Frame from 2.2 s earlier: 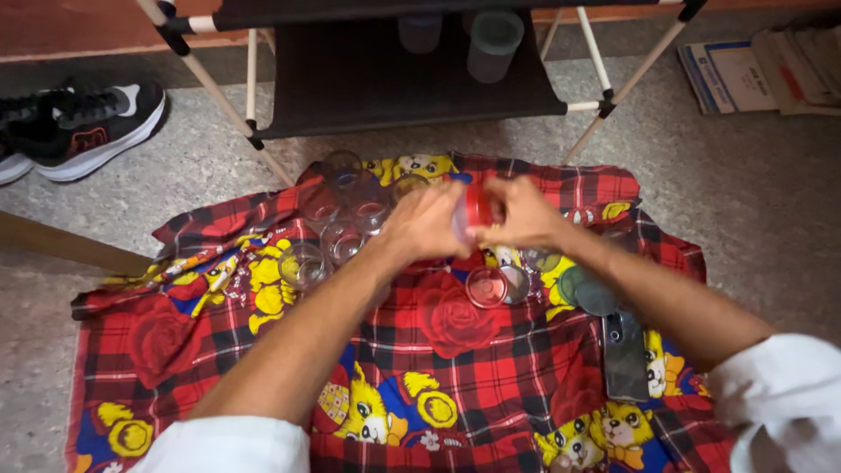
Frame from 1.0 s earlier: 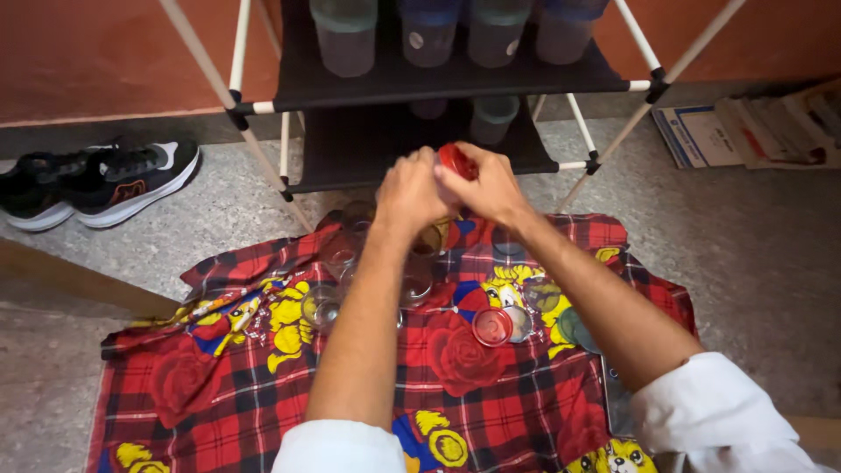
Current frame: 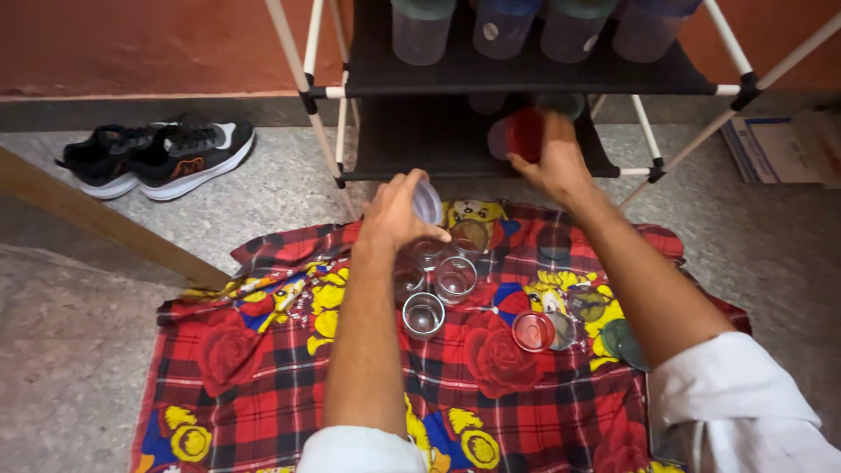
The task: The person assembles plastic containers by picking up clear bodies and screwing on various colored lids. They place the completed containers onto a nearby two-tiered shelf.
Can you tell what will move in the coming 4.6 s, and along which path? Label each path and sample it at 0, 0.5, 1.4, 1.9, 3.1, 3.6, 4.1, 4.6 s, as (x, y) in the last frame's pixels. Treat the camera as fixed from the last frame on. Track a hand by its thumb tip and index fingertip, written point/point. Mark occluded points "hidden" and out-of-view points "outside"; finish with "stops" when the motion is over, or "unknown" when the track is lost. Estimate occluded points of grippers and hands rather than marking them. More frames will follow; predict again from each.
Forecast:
clear plastic container: (501, 139) (501, 128) (518, 134) stops
red lid: (526, 134) (506, 104) (518, 105) stops
clear plastic container: (423, 202) (421, 205) (483, 210) (516, 224) (525, 228) (517, 223) (525, 229) (528, 233)
red lid: (532, 331) (532, 331) (532, 307) (545, 228) (541, 229) (533, 224) (538, 230) (543, 235)
left hand: (443, 245)/(423, 180) (430, 240)/(416, 177) (483, 244)/(481, 185) (510, 258)/(518, 199) (518, 261)/(536, 198) (511, 249)/(530, 190) (519, 256)/(538, 198) (518, 265)/(533, 206)
right hand: (510, 159)/(541, 109) (500, 149)/(523, 109) (547, 330)/(535, 276) (536, 263)/(546, 199) (542, 256)/(550, 202) (538, 258)/(550, 196) (549, 205)/(544, 236) (539, 266)/(545, 207)

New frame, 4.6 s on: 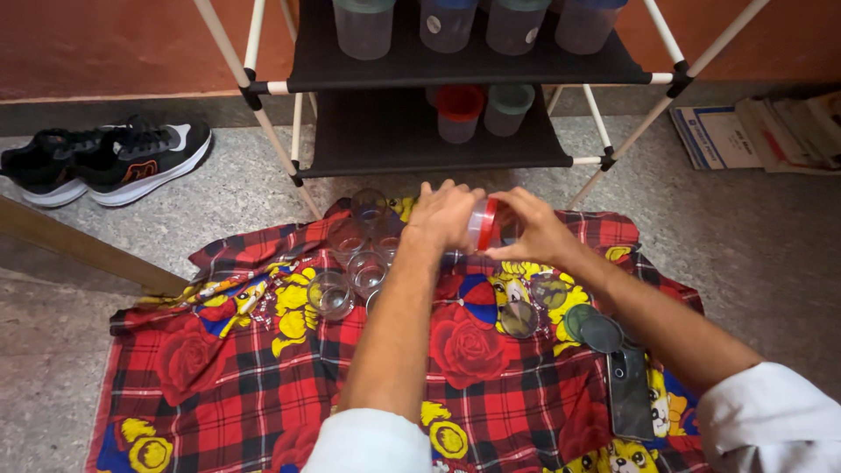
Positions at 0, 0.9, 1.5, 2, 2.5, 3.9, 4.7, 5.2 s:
clear plastic container: (476, 223) (473, 225) (473, 210) (468, 240) (466, 242) (411, 125) (396, 105) (388, 94)
red lid: (490, 225) (490, 223) (492, 209) (487, 247) (485, 242) (431, 128) hidden hidden
clear plastic container: hidden hidden hidden (440, 259) (437, 265) (368, 193) (386, 194) (415, 191)
left hand: (468, 256)/(480, 197) (467, 259)/(472, 202) (472, 251)/(481, 203) (464, 273)/(477, 243) (467, 278)/(482, 240) (389, 212)/(357, 168) (408, 213)/(373, 170) (432, 222)/(407, 163)
right hand: (486, 254)/(489, 197) (486, 254)/(482, 197) (477, 232)/(488, 208) (496, 272)/(467, 223) (481, 268)/(474, 217) (426, 157)/(430, 102) (387, 105)/(390, 69) (582, 281)/(591, 272)

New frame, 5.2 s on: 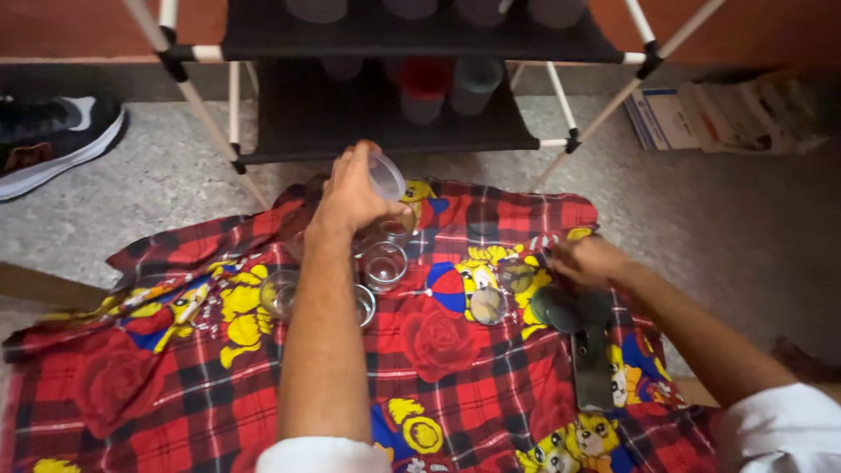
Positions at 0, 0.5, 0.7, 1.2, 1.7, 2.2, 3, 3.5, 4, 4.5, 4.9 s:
clear plastic container: (384, 177) (402, 180) (402, 182) (402, 183) (406, 189) (433, 193) (432, 209) (439, 209) (437, 218) (436, 214) (440, 208)
teal green lid: (545, 305) (546, 305) (540, 289) (516, 255) (494, 232) (448, 182) (450, 207) (453, 207) (450, 216) (454, 216) (455, 207)
left hand: (404, 211)/(374, 146) (415, 223)/(399, 151) (413, 223)/(399, 153) (413, 223)/(401, 156) (414, 225)/(405, 161) (448, 231)/(441, 169) (440, 250)/(448, 162) (446, 249)/(454, 169) (443, 262)/(453, 171) (444, 257)/(450, 166) (445, 255)/(459, 167)
right hand: (553, 265)/(561, 255) (547, 330)/(543, 284) (542, 313)/(534, 267) (528, 268)/(534, 237) (492, 248)/(500, 201) (461, 202)/(462, 163) (464, 238)/(451, 179) (466, 186)/(472, 202) (460, 234)/(463, 207) (468, 256)/(456, 199) (453, 244)/(464, 196)

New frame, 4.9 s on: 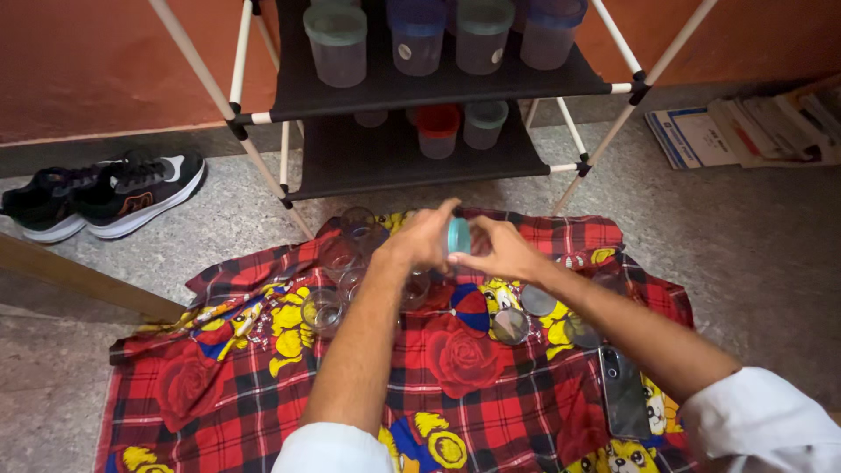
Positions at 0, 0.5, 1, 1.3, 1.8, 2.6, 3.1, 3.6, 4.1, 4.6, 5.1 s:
clear plastic container: (444, 238) (463, 233) (388, 180) (364, 168) (374, 152) stops
teal green lid: (457, 236) (480, 230) (394, 164) (365, 150) (369, 133) stops
dark translucent lid: (537, 298) (537, 298) (537, 298) (537, 298) (537, 298) (532, 302) (530, 286) (523, 281) (470, 327) stops
textured translucent jar: (416, 250) (416, 250) (416, 250) (416, 250) (416, 250) (416, 250) (421, 248) (459, 291) (459, 334) stops
left hand: (447, 280)/(458, 201) (468, 270)/(469, 181) (418, 194)/(366, 151) (385, 173)/(342, 136) (398, 156)/(341, 114) (413, 274)/(396, 226) (428, 267)/(409, 235) (469, 312)/(463, 260) (473, 357)/(457, 308) (475, 360)/(455, 309) (460, 363)/(451, 306)
right hand: (453, 269)/(465, 227) (471, 253)/(481, 206) (494, 224)/(486, 219) (523, 249)/(526, 257) (543, 260)/(548, 268) (545, 325)/(520, 285) (537, 310)/(522, 265) (526, 305)/(516, 260) (486, 352)/(466, 307) (484, 354)/(461, 310) (483, 351)/(458, 309)

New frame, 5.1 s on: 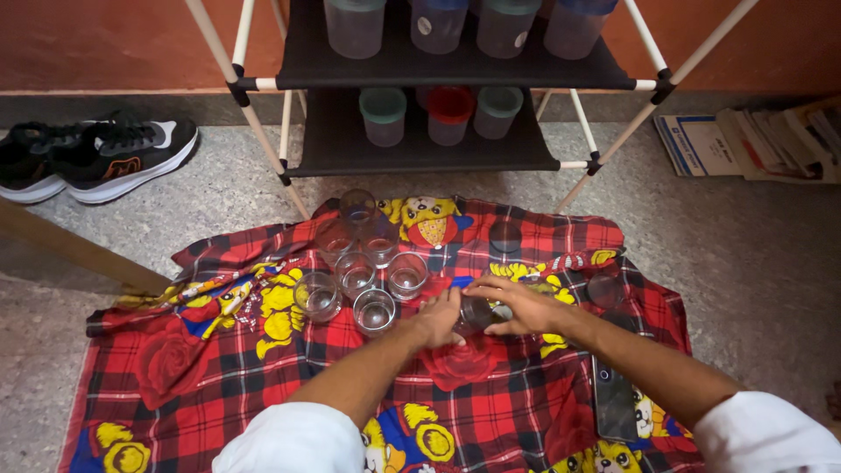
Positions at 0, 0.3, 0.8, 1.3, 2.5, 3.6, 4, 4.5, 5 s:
right hand: (488, 336)/(466, 292) (480, 322)/(470, 289) (478, 323)/(468, 288) (487, 336)/(478, 300) (490, 332)/(467, 287) (484, 336)/(473, 290) (479, 317)/(490, 314) (480, 337)/(483, 284) (475, 320)/(484, 294)

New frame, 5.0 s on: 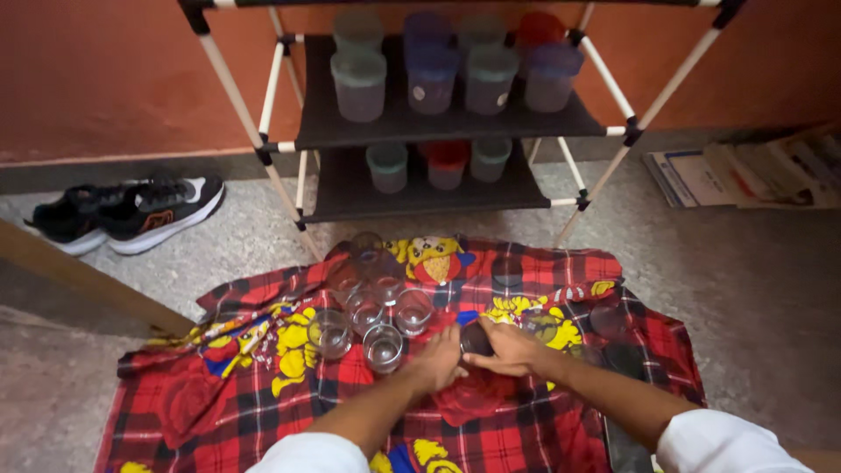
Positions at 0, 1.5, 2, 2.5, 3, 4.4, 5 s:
dark translucent lid: (476, 338) outside hidden hidden hidden hidden hidden
textured translucent jar: (465, 348) outside outside hidden hidden hidden hidden
textured translucent jar: (413, 311) (413, 311) (413, 311) (413, 311) (433, 315) (451, 342) (454, 338)
dark translucent lid: hidden hidden hidden (593, 364) (583, 367) (462, 338) (465, 333)
left hand: (464, 379)/(456, 325) outside (402, 48)/(377, 39) (417, 338)/(419, 279) (430, 340)/(436, 290) (448, 369)/(445, 318) (449, 366)/(442, 318)
right hand: (470, 354)/(480, 328) (459, 308)/(466, 300) (478, 290)/(490, 283) (543, 319)/(559, 311) (595, 392)/(568, 348) (471, 358)/(456, 316) (459, 346)/(461, 315)

